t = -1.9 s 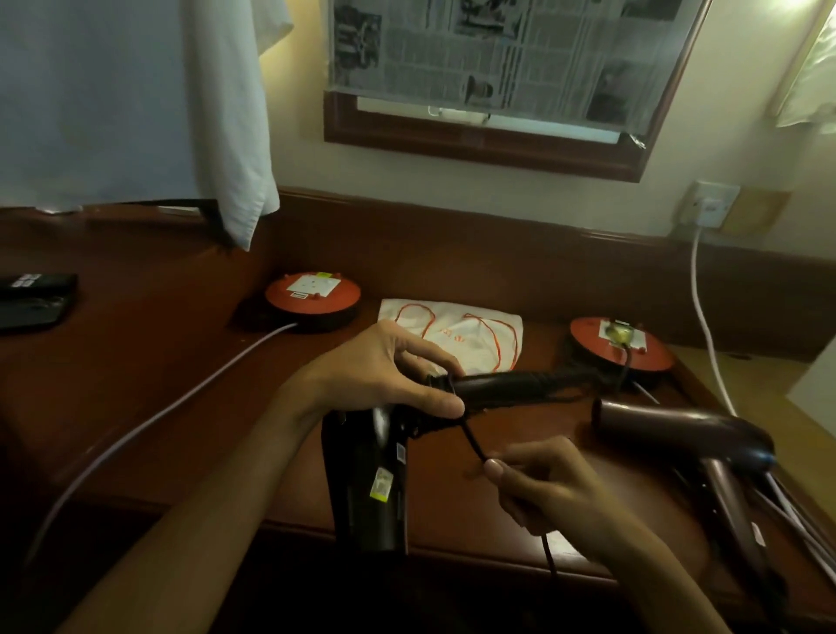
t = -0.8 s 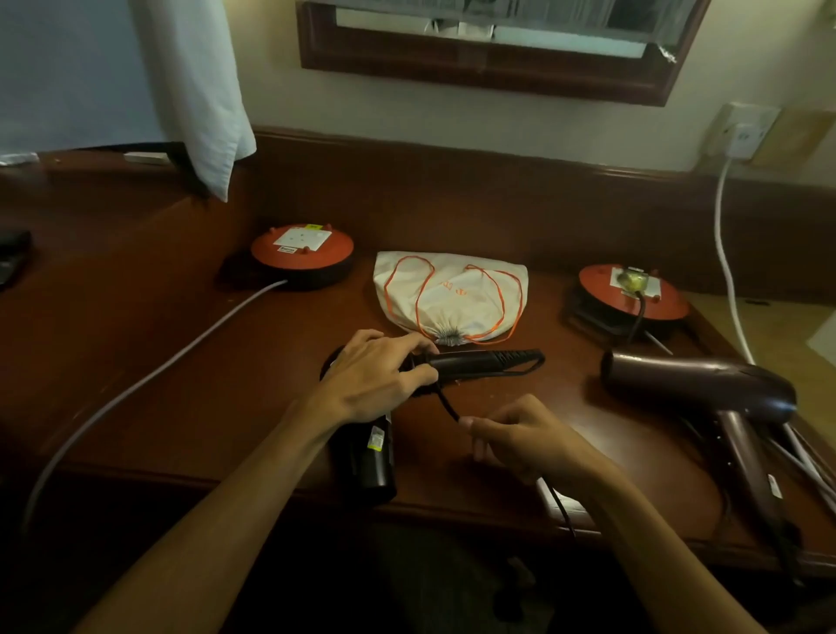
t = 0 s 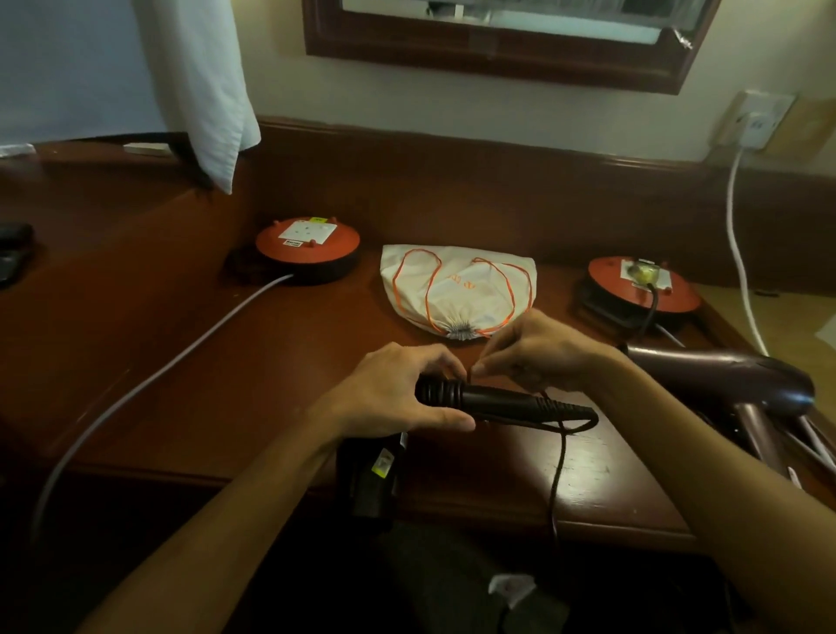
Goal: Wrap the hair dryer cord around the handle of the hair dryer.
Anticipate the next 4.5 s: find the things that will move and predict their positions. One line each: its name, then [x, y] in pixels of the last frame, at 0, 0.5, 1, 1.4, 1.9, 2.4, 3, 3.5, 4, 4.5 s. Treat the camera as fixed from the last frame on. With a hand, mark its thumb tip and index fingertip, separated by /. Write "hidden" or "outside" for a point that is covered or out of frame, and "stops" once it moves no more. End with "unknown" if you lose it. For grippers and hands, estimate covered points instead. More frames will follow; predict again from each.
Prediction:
black hair dryer with cord: [405, 412] [408, 414] [407, 413] [402, 401] [399, 396] [396, 413] [410, 422] [420, 424] [411, 406] [395, 417]
left hand: [476, 423]/[467, 375] [484, 405]/[491, 365] [479, 400]/[487, 371] [458, 372]/[471, 364] [459, 360]/[460, 352] [457, 383]/[459, 370] [498, 415]/[491, 364] [512, 417]/[509, 385] [486, 394]/[483, 370] [455, 405]/[470, 377]
right hand: [477, 374]/[482, 380] [498, 370]/[496, 389] [561, 409]/[508, 397] [500, 421]/[464, 385] [476, 431]/[492, 427] [492, 425]/[505, 441] [497, 380]/[488, 396] [513, 378]/[495, 355] [531, 434]/[490, 403] [509, 423]/[521, 439]

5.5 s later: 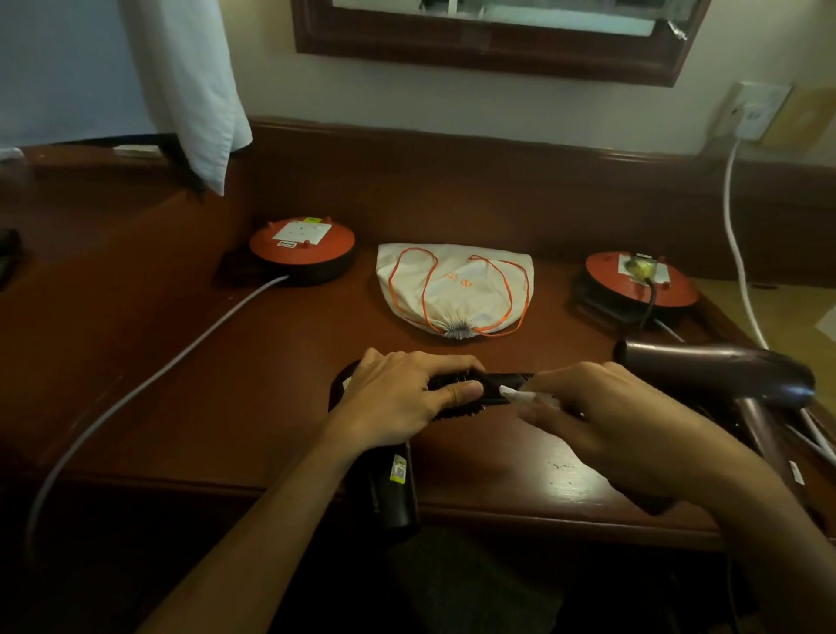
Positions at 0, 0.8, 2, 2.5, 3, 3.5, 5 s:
black hair dryer with cord: [398, 416] [396, 434] [400, 415] [412, 421] [402, 415] [405, 403] [410, 414]
left hand: [482, 374]/[486, 364] [485, 452]/[491, 405] [493, 412]/[489, 365] [521, 435]/[500, 383] [487, 408]/[483, 369] [484, 396]/[474, 355] [492, 392]/[468, 357]
right hand: [514, 404]/[530, 431] [521, 413]/[524, 411] [504, 430]/[518, 380] [530, 397]/[516, 374] [544, 374]/[508, 358] [532, 379]/[521, 382] [552, 376]/[547, 386]

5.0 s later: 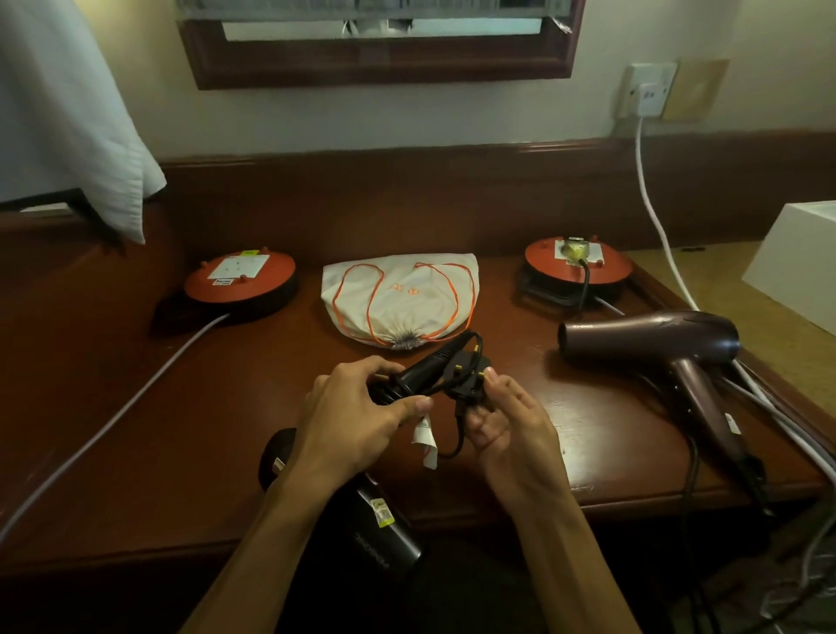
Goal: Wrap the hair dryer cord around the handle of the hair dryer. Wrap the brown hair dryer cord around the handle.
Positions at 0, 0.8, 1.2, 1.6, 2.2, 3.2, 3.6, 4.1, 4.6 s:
black hair dryer with cord: [350, 438] [362, 439] [358, 443] [299, 386] [266, 356] [240, 344] stops
left hand: [431, 401]/[407, 369] [448, 410]/[433, 388] [435, 394]/[431, 358] [313, 387]/[297, 339] [230, 362]/[247, 322] [401, 330]/[407, 319] [553, 298]/[555, 281] [584, 270]/[569, 251] [577, 286]/[568, 252]
right hand: [484, 375]/[481, 385] [487, 407]/[472, 406] [468, 401]/[464, 365] [374, 441]/[390, 425] [265, 381]/[277, 341] [458, 373]/[458, 327] [613, 290]/[614, 268] [610, 258]/[600, 242] [588, 241]/[593, 240]

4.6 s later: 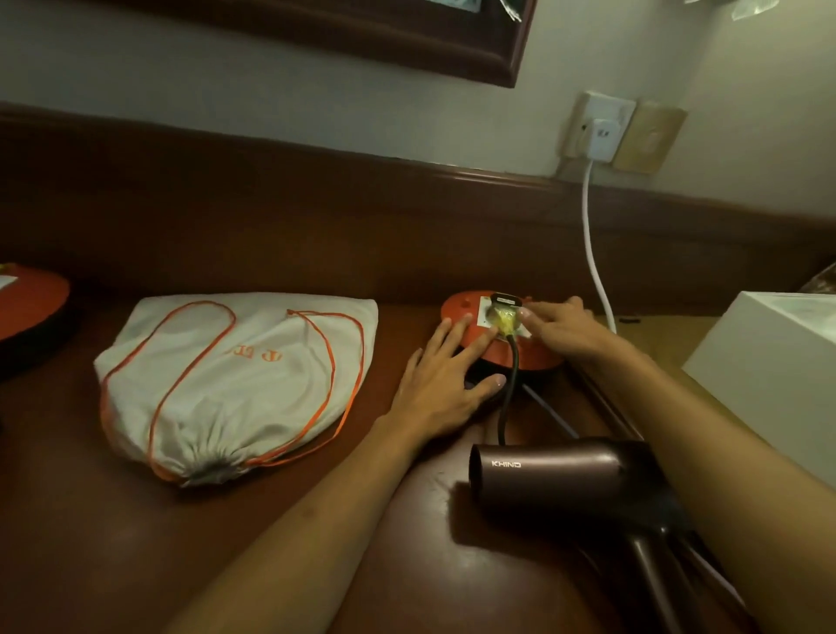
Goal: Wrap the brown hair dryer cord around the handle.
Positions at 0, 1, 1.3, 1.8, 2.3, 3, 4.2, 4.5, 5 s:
brown hair dryer with cord: [614, 490] [614, 490] [614, 490] [586, 481] [607, 482] [229, 558] [181, 565] [179, 567] [223, 560]
left hand: [501, 374]/[494, 322] [364, 340]/[364, 316] [390, 412]/[390, 378] [501, 506]/[500, 411] [514, 551]/[499, 467] [298, 590]/[310, 496] [227, 538]/[188, 422] [189, 560]/[174, 454] [227, 546]/[227, 420]
right hand: [519, 309]/[525, 305] [420, 331]/[439, 296] [404, 366]/[420, 347] [578, 477]/[578, 445] [648, 617]/[665, 529] [380, 628]/[354, 564] outside/[154, 593] outside/[174, 572] [231, 600]/[234, 550]

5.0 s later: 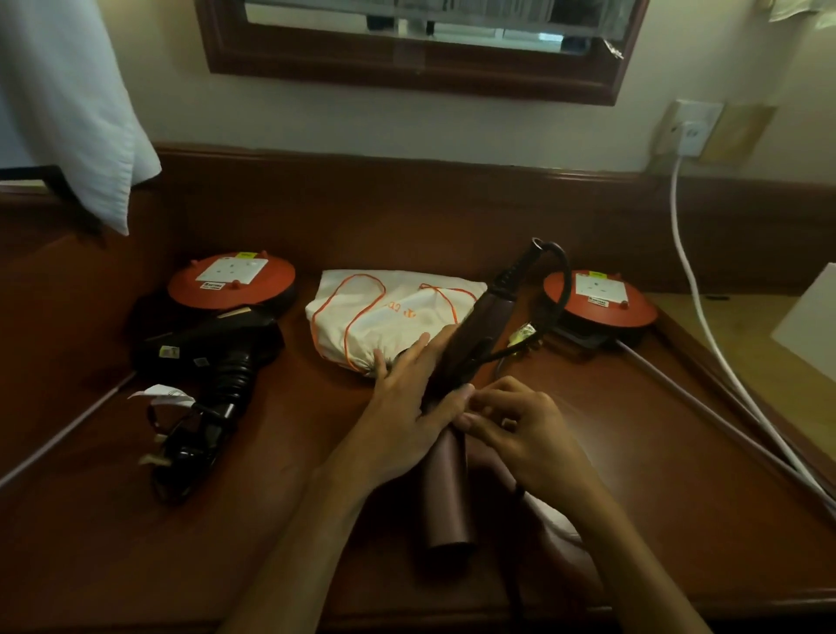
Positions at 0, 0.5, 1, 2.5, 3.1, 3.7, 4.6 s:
brown hair dryer with cord: [444, 408] [453, 452] [458, 481] [451, 487] [427, 467] [410, 459] [418, 470]
left hand: [470, 379]/[460, 320] [491, 456]/[483, 412] [503, 499]/[531, 407] [508, 523]/[504, 442] [491, 478]/[499, 411] [485, 494]/[491, 426] [509, 484]/[511, 424]
right hand: [462, 418]/[455, 398] [559, 453]/[565, 468] [583, 417]/[569, 435] [540, 441]/[546, 462] [524, 505]/[487, 500] [495, 491]/[504, 491] [526, 458]/[520, 474]

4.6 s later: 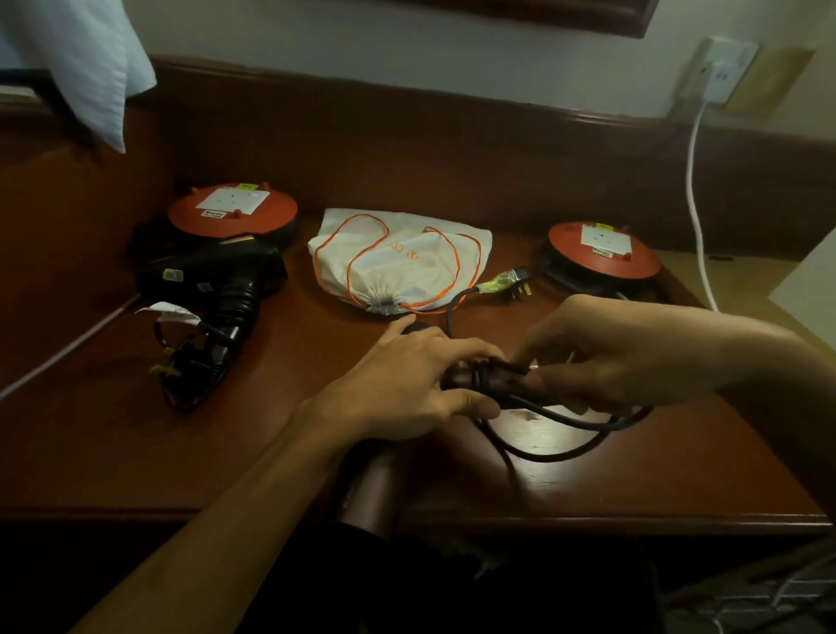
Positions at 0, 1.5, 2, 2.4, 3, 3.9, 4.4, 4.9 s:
brown hair dryer with cord: [415, 392] [405, 417] [420, 410] [421, 401] [406, 388] [405, 413] [403, 407] [408, 403]
left hand: [501, 403]/[507, 352] [492, 434]/[494, 376] [513, 437]/[492, 364] [515, 401]/[506, 359] [484, 394]/[495, 352] [501, 444]/[493, 354] [494, 435]/[487, 374] [502, 431]/[509, 357]
right hand: [520, 376]/[513, 391] [546, 360]/[547, 360] [485, 339]/[497, 339] [511, 376]/[522, 400] [528, 458]/[484, 413] [491, 378]/[497, 391] [496, 379]/[500, 398] [510, 386]/[499, 401]

